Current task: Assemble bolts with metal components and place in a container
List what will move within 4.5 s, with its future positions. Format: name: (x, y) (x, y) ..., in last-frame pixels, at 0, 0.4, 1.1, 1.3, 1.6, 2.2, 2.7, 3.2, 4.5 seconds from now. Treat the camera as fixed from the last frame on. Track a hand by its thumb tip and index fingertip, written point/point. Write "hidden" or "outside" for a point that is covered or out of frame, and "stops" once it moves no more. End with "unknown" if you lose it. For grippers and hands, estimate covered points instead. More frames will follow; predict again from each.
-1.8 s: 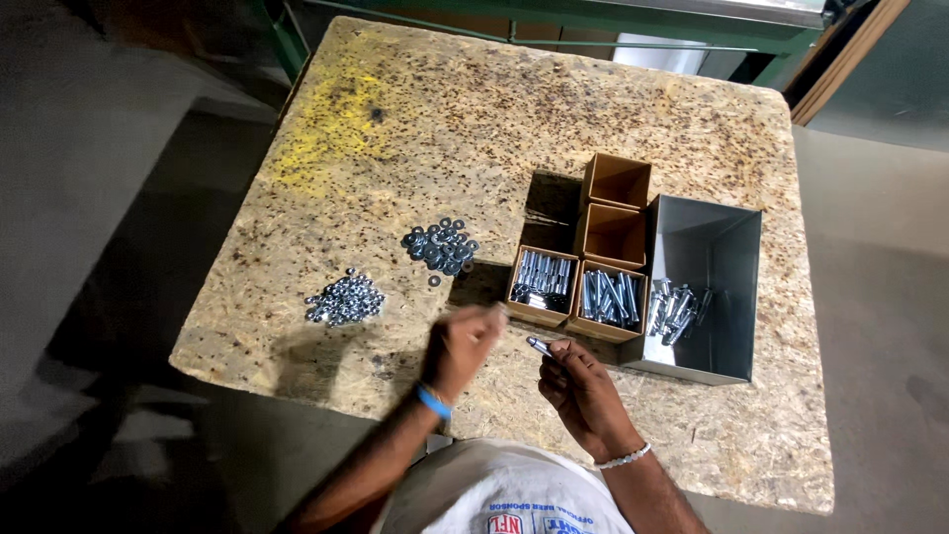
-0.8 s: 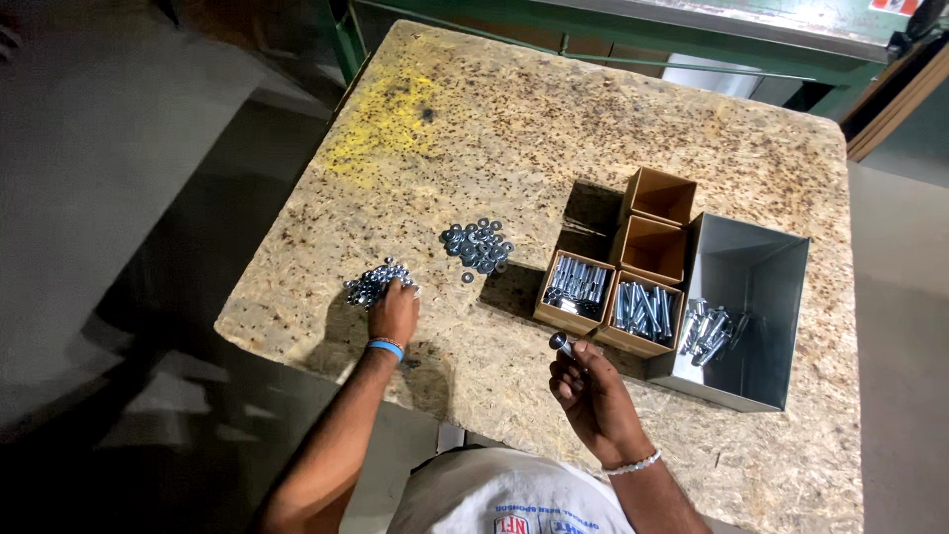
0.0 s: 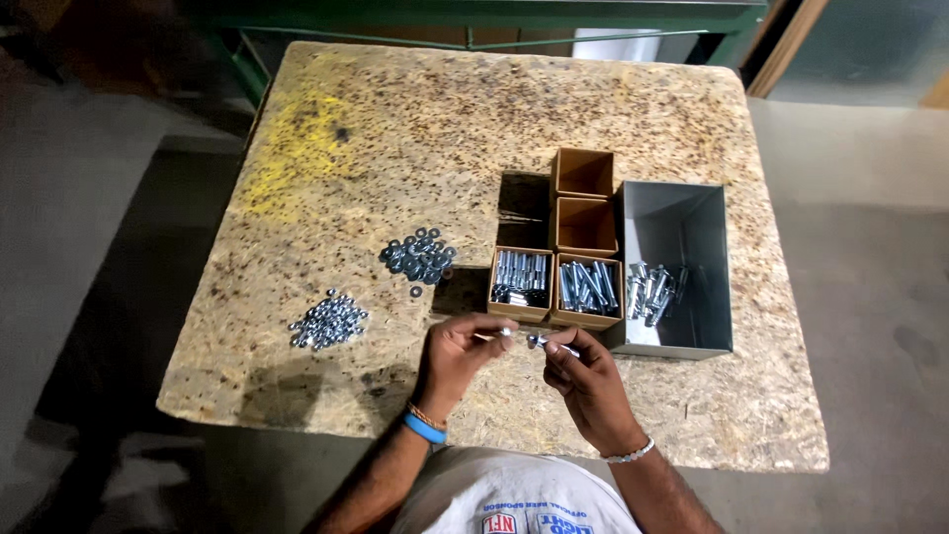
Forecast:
silver bolt with sleeve: (555, 346) (564, 355) (564, 353) (568, 354) (566, 351) (564, 348) (550, 359) (639, 312) hidden
silver hex nut: (506, 332) (532, 346) (534, 345) (535, 346) (538, 346) (534, 341) hidden hidden hidden
left hand: (514, 343)/(512, 324) (537, 357)/(537, 338) (538, 352)/(537, 344) (540, 349)/(540, 347) (540, 355)/(547, 339) (531, 341)/(532, 325) (525, 343)/(518, 357) (526, 331)/(521, 340) (530, 295)/(524, 283)
right hand: (551, 348)/(550, 348) (551, 357)/(557, 358) (555, 359)/(561, 354) (557, 361)/(566, 359) (560, 352)/(559, 352) (556, 353)/(559, 349) (540, 368)/(540, 353) (639, 304)/(638, 295) (612, 295)/(625, 278)

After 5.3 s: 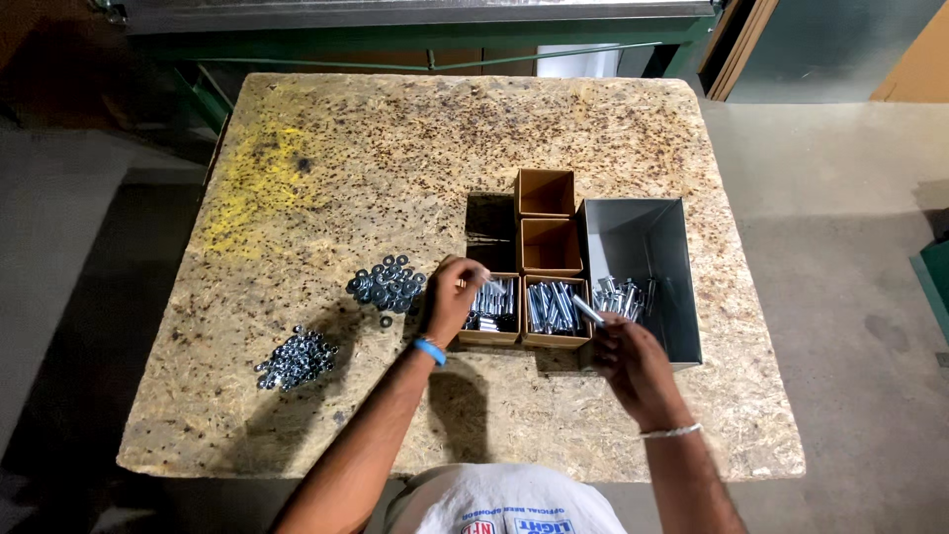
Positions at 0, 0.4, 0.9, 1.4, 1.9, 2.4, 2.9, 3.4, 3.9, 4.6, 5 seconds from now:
silver bolt: (589, 311) (530, 327) (497, 358) (467, 378) (496, 371) (484, 368) (451, 384) (462, 386) (483, 386) (496, 388) (532, 397)
metal sleeve: (483, 279) (445, 315) (445, 370) hidden hidden hidden hidden hidden hidden hidden hidden
flat metal washer: (385, 320) (385, 320) (385, 320) (385, 320) (386, 320) (465, 354) (438, 388) (451, 385) (475, 382) (487, 383) (509, 392)
silver hex nut: hidden hidden hidden hidden hidden hidden hidden hidden hidden (429, 351) (502, 392)
left hand: (483, 271)/(485, 273) (446, 318)/(442, 306) (465, 374)/(469, 355) (436, 343)/(431, 326) (390, 321)/(382, 319) (462, 350)/(463, 344) (429, 391)/(430, 381) (442, 403)/(441, 388) (336, 353)/(334, 351) (432, 355)/(430, 344) (503, 400)/(507, 386)
right hand: (607, 329)/(599, 324) (539, 330)/(526, 327) (499, 357)/(499, 355) (483, 382)/(482, 389) (503, 377)/(505, 381) (491, 370)/(494, 378) (459, 390)/(463, 393) (468, 391)/(470, 393) (486, 390)/(490, 395) (503, 393)/(506, 401) (528, 401)/(526, 401)

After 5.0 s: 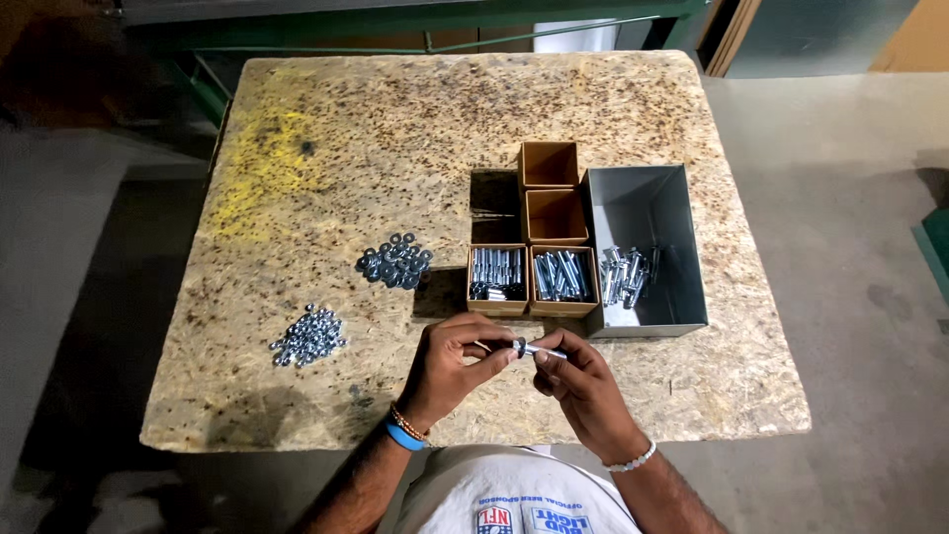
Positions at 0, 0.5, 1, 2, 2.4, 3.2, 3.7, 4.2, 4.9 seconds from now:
silver bolt: (543, 352) (554, 353) (544, 349) (600, 311) hidden hidden hidden hidden hidden
silver bolt: hidden hidden hidden hidden hidden hidden (612, 259) (588, 300) (500, 322)
metal sleeve: hidden hidden hidden hidden hidden hidden hidden (484, 234) (481, 326)
left hand: (515, 353)/(519, 339) (528, 355)/(534, 345) (519, 347)/(517, 334) (486, 328)/(493, 342) (472, 332)/(477, 350) (490, 286)/(486, 301) (515, 288)/(511, 272) (487, 234)/(493, 231) (497, 330)/(503, 310)
right hand: (539, 355)/(537, 355) (548, 355)/(548, 357) (538, 354)/(536, 354) (595, 306)/(599, 299) (632, 281)/(640, 277) (566, 269)/(570, 264) (618, 248)/(617, 248) (588, 303)/(579, 293) (501, 307)/(507, 314)

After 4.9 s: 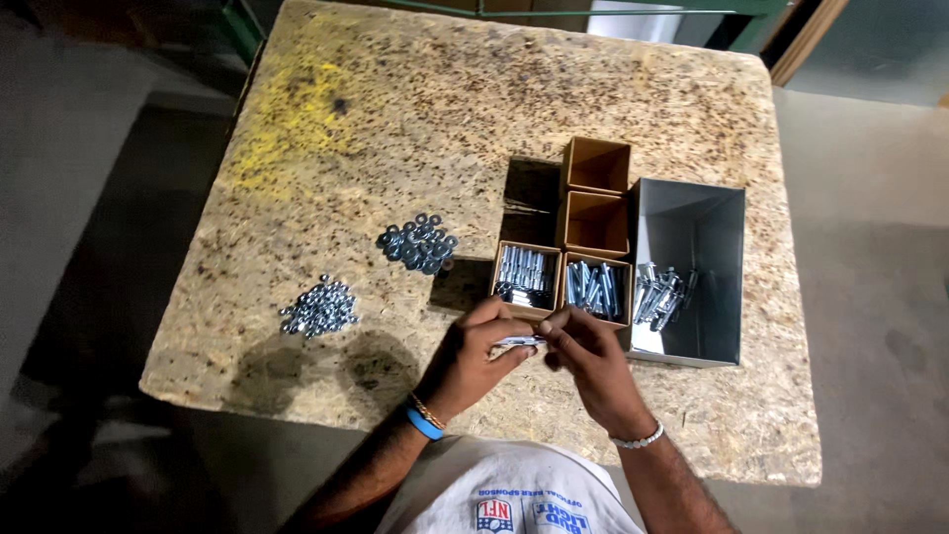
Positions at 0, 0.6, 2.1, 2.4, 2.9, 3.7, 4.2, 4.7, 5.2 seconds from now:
silver bolt: (534, 340) (535, 342) (532, 352) (540, 363) (565, 376) (577, 372) (576, 367) (576, 363) (559, 378)
flat metal washer: hidden hidden (528, 346) (537, 358) (542, 368) (553, 363) (550, 358) (552, 355) (547, 363)
silver hex nut: hidden hidden hidden hidden (523, 362) (555, 366) (547, 359) (550, 356) hidden
left hand: (530, 349)/(540, 329) (439, 274)/(434, 270) (357, 323)/(363, 311) (345, 320)/(349, 321) (521, 372)/(528, 351) (555, 374)/(561, 360) (548, 362)/(544, 350) (556, 364)/(540, 363) (549, 360)/(537, 368)
right hand: (538, 324)/(542, 333) (544, 340)/(547, 346) (539, 357)/(539, 355) (547, 366)/(547, 368) (554, 382)/(553, 375) (566, 372)/(565, 369) (564, 370)/(565, 365) (564, 367)/(564, 361) (562, 368)/(550, 394)

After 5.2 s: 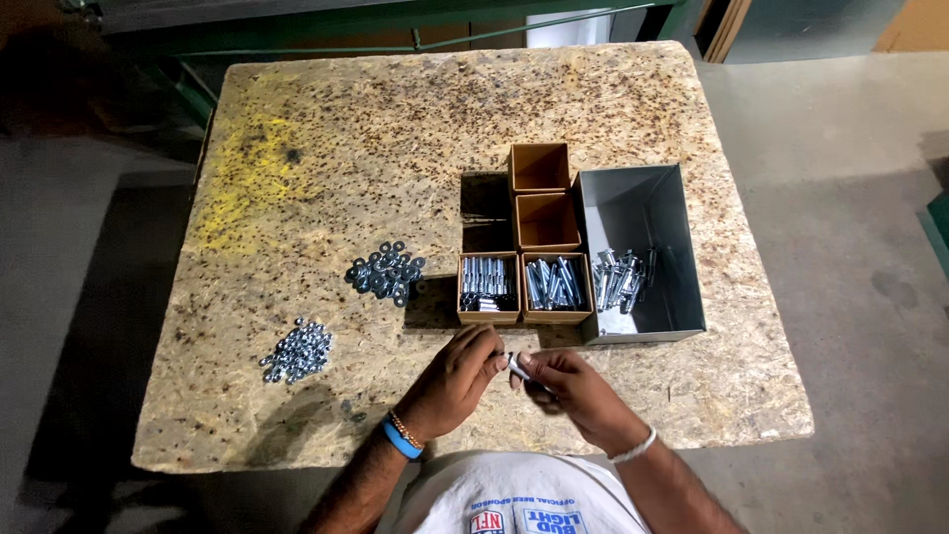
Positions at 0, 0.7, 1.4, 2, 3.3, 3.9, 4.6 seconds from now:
silver bolt: hidden hidden hidden (611, 268) (523, 322) (503, 360) (517, 350)
metal sleeve: hidden hidden hidden hidden (469, 339) (495, 359) hidden
left hand: (504, 355)/(495, 366) (483, 333)/(480, 341) (480, 326)/(481, 341) (500, 298)/(492, 284) (488, 344)/(486, 326) (493, 376)/(503, 325) (405, 301)/(397, 300)
right hand: (525, 363)/(517, 389) (637, 275)/(647, 281) (564, 274)/(572, 266) (643, 247)/(637, 246) (517, 318)/(520, 322) (491, 367)/(480, 349) (535, 352)/(531, 361)

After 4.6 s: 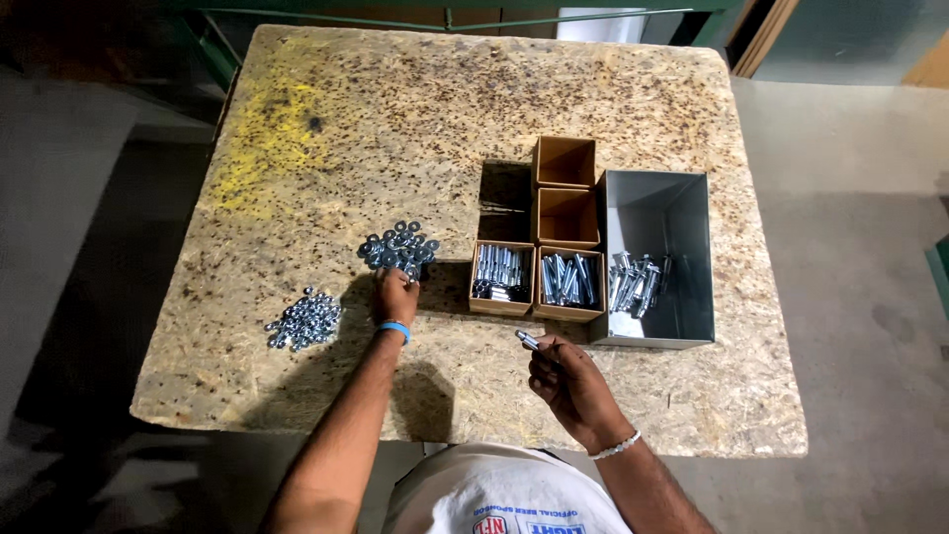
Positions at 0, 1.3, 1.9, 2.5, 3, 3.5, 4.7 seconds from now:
silver bolt: (529, 341) (449, 341) (451, 348) (518, 345) (536, 331) (542, 315) (632, 280)
flat metal washer: (408, 282) (439, 334) (444, 346) (494, 343) (510, 328) (517, 312) hidden
silver hex nut: hidden hidden (373, 338) (485, 342) (503, 326) (511, 312) hidden
left hand: (415, 282)/(408, 280) (302, 360)/(298, 351) (376, 346)/(374, 333) (485, 348)/(487, 337) (501, 324)/(507, 307) (504, 301)/(500, 305) (494, 314)/(494, 333)
right hand: (546, 345)/(542, 354) (454, 344)/(463, 348) (462, 353)/(459, 363) (512, 351)/(516, 354) (531, 332)/(532, 336) (533, 317)/(537, 322) (622, 281)/(623, 274)

